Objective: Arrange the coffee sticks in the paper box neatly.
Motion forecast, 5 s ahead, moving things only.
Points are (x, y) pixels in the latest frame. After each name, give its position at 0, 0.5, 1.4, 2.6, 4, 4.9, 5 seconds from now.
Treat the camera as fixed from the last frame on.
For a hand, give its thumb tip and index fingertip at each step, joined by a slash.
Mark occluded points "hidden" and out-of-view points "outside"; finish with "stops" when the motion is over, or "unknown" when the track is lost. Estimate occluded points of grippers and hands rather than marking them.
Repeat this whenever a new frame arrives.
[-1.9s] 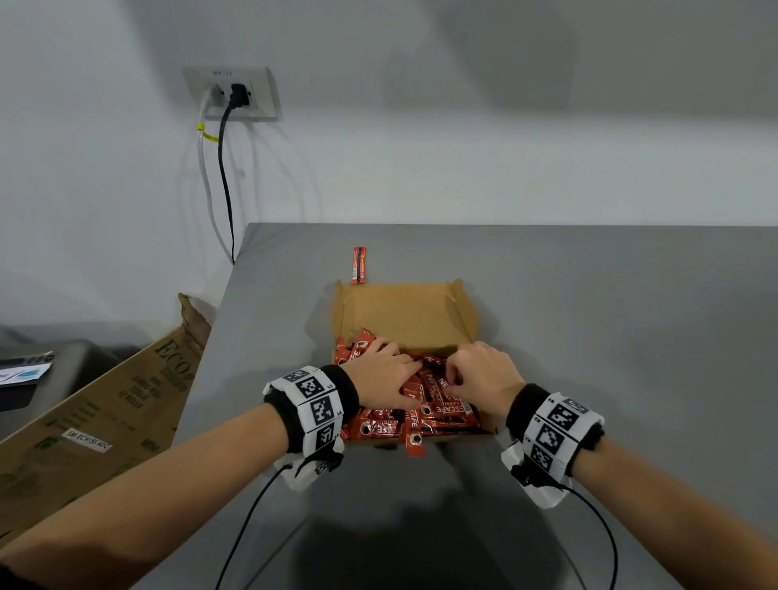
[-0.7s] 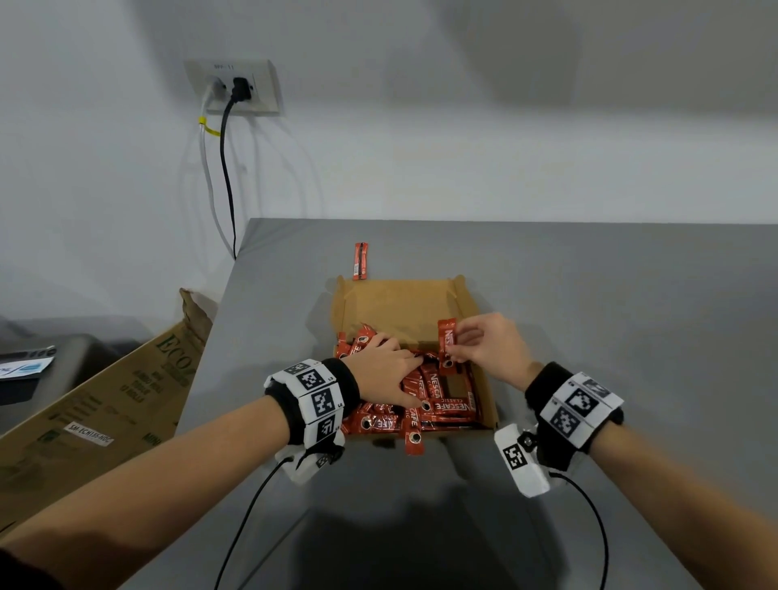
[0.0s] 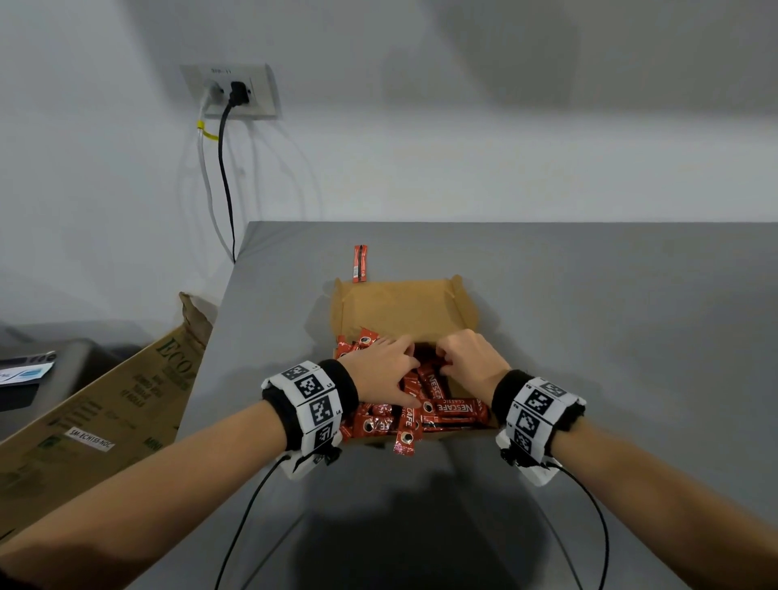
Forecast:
red Nescafe coffee stick: (474, 393) (474, 393) (476, 365) (457, 361) (451, 370) (450, 363) (448, 363)
left hand: (422, 402)/(419, 360) (424, 404)/(419, 360) (423, 403)/(419, 359) (424, 404)/(420, 358) (423, 405)/(403, 370) (426, 409)/(428, 350) (426, 408)/(427, 352)
right hand: (445, 365)/(440, 358) (460, 358)/(463, 356) (477, 370)/(476, 358) (457, 366)/(462, 359) (456, 367)/(459, 359) stops

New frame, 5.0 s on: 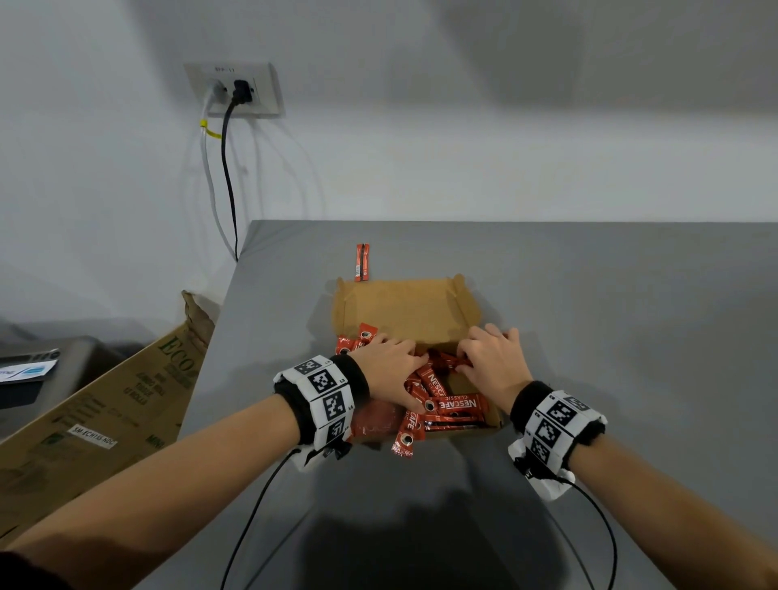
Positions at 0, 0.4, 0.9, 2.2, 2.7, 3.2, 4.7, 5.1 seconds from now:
red Nescafe coffee stick: hidden (444, 412) (444, 412) (444, 412) (444, 412) (466, 411) (451, 342) (466, 335)
red Nescafe coffee stick: (366, 333) (366, 333) (354, 312) (355, 291) stops
bunch of red coffee sticks: (387, 394) (392, 400) (411, 398) (411, 398) (411, 400) (396, 398) (389, 394) (388, 395)
left hand: (428, 407)/(429, 352) (444, 384)/(429, 359) (440, 350)/(440, 351) (421, 343)/(426, 351) (426, 342)/(431, 347) (432, 392)/(444, 375) (424, 401)/(435, 382) (424, 400)/(437, 382)
right hand: (456, 362)/(460, 354) (459, 360)/(452, 346) (467, 360)/(448, 353) (461, 361)/(461, 351) (464, 377)/(467, 360) (462, 393)/(444, 387) (453, 352)/(449, 330) (462, 335)/(466, 326)

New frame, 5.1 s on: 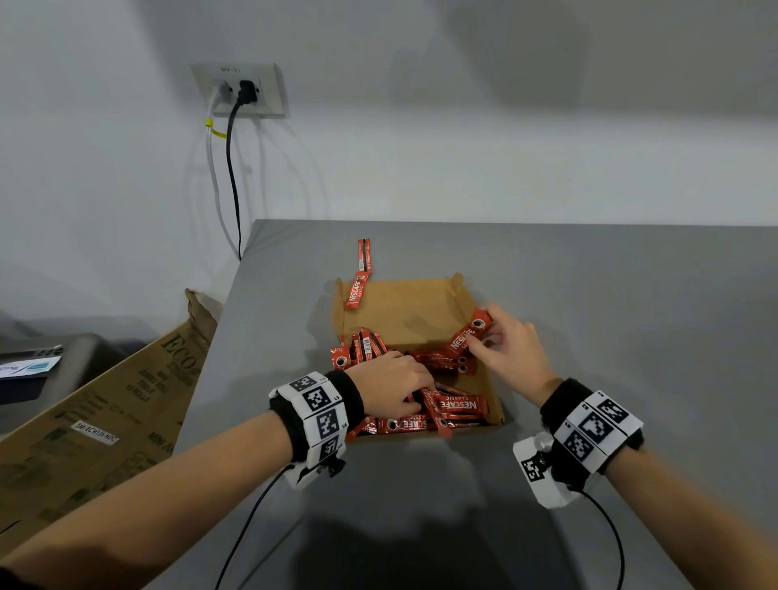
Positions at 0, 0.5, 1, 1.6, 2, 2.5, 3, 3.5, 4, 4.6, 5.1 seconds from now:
red Nescafe coffee stick: (467, 335) (445, 362) (446, 365) (444, 363) (437, 363) hidden hidden hidden hidden hidden hidden
red Nescafe coffee stick: (459, 404) (459, 404) (459, 404) (459, 404) (459, 404) (446, 402) (482, 360) (445, 370) stops
left hand: (424, 400)/(437, 382) (421, 400)/(435, 382) (423, 400)/(435, 382) (422, 401)/(435, 383) (422, 401)/(433, 383) (420, 401)/(430, 383) (398, 393)/(430, 384) (399, 394)/(429, 384) (409, 400)/(430, 382) (414, 402)/(429, 381) (418, 403)/(426, 382)
right hand: (463, 335)/(467, 327) (445, 363)/(448, 360) (456, 360)/(448, 354) (467, 364)/(460, 361) (449, 377)/(449, 370) (442, 403)/(444, 396) (474, 359)/(471, 346) (450, 374)/(457, 374) (452, 370)/(453, 368) (464, 367)/(467, 357) (466, 367)/(471, 364)

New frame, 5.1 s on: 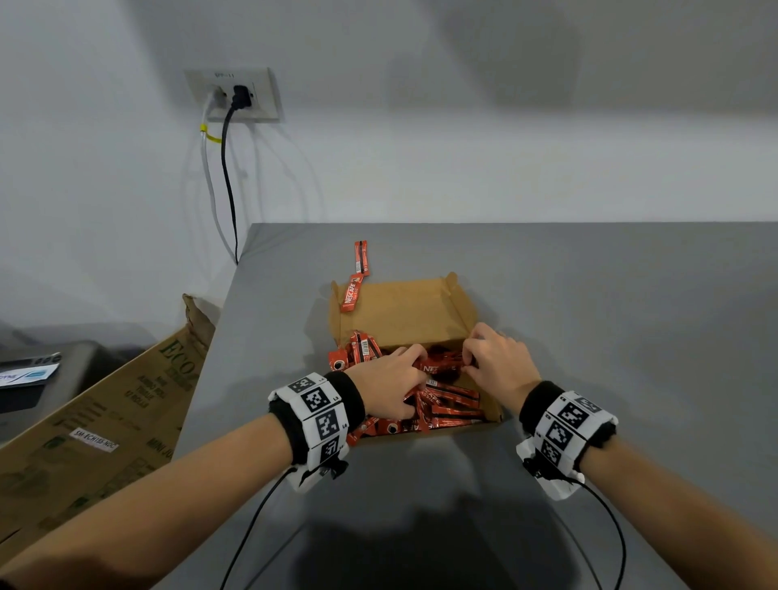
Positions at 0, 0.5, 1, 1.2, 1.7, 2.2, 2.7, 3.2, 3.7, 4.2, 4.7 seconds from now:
red Nescafe coffee stick: (453, 389) (443, 387) (447, 379) (476, 348) (458, 350) (451, 356) (436, 366) (436, 366) (445, 369) hidden hidden
left hand: (417, 404)/(425, 382) (419, 406)/(419, 389) (419, 412)/(421, 388) (419, 413)/(420, 389) (420, 414)/(421, 390) (419, 415)/(418, 391) (419, 416)/(417, 391) (420, 411)/(418, 391) (422, 416)/(408, 393) (435, 379)/(413, 375) (433, 360)/(418, 348)
right hand: (464, 367)/(469, 363) (444, 389)/(446, 374) (460, 380)/(459, 378) (481, 352)/(474, 350) (459, 356)/(458, 351) (455, 365)/(446, 337) (460, 366)/(453, 374) (467, 387)/(459, 377) (466, 375)/(471, 367) (467, 370)/(475, 361) (467, 369)/(476, 362)

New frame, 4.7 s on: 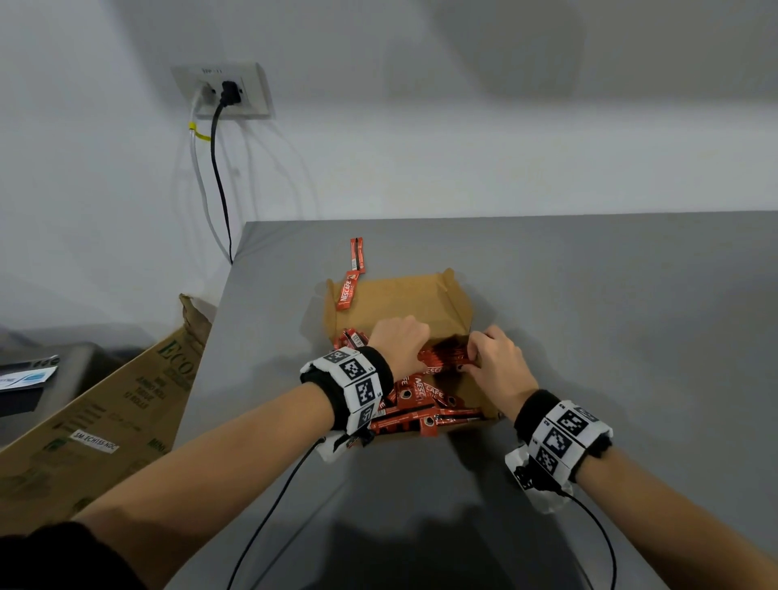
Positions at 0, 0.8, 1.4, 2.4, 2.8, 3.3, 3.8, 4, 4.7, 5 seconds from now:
red Nescafe coffee stick: hidden hidden (435, 392) (451, 374) (430, 386) (440, 376) (437, 371) (447, 372) (442, 377) hidden
bunch of red coffee sticks: (396, 397) (385, 396) (382, 390) stops
left hand: (430, 358)/(414, 346) (406, 377)/(439, 376) (418, 386)/(428, 371) (416, 389)/(424, 358) (417, 391)/(423, 361) (417, 388)/(431, 349) (420, 390)/(435, 363) (420, 391)/(433, 366) stops
right hand: (465, 366)/(473, 359) (458, 373)/(459, 367) (433, 388)/(441, 383) (462, 378)/(466, 378) (446, 387)/(443, 385) (458, 370)/(451, 371) (461, 385)/(458, 374) (462, 380)/(467, 350) (456, 380)/(468, 359) (446, 403)/(453, 383)

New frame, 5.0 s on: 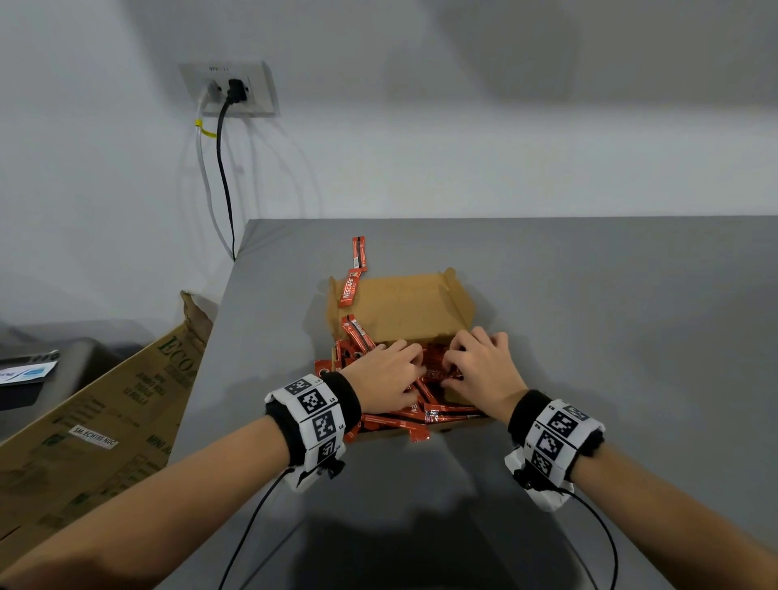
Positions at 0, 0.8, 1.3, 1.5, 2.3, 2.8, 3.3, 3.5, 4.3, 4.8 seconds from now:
red Nescafe coffee stick: (452, 409) (452, 409) (452, 409) (452, 409) (437, 410) (461, 367) (442, 355) (442, 351) (458, 349) (447, 376)
bunch of red coffee sticks: (382, 387) (369, 385) stops
left hand: (424, 385)/(431, 368) (422, 397)/(431, 371) (421, 400)/(409, 380) (428, 400)/(430, 366) (426, 401)/(418, 373) (426, 404)/(417, 373) (425, 405)/(422, 369) (425, 405)/(421, 371) (425, 404)/(422, 370) (423, 406)/(418, 375)
right hand: (446, 400)/(454, 380) (438, 368)/(445, 356) (445, 365)/(444, 350) (444, 366)/(445, 352) (438, 410)/(438, 403) (442, 364)/(453, 364) (442, 364)/(450, 341) (439, 363)/(448, 330) (456, 350)/(457, 302) (447, 381)/(452, 381)

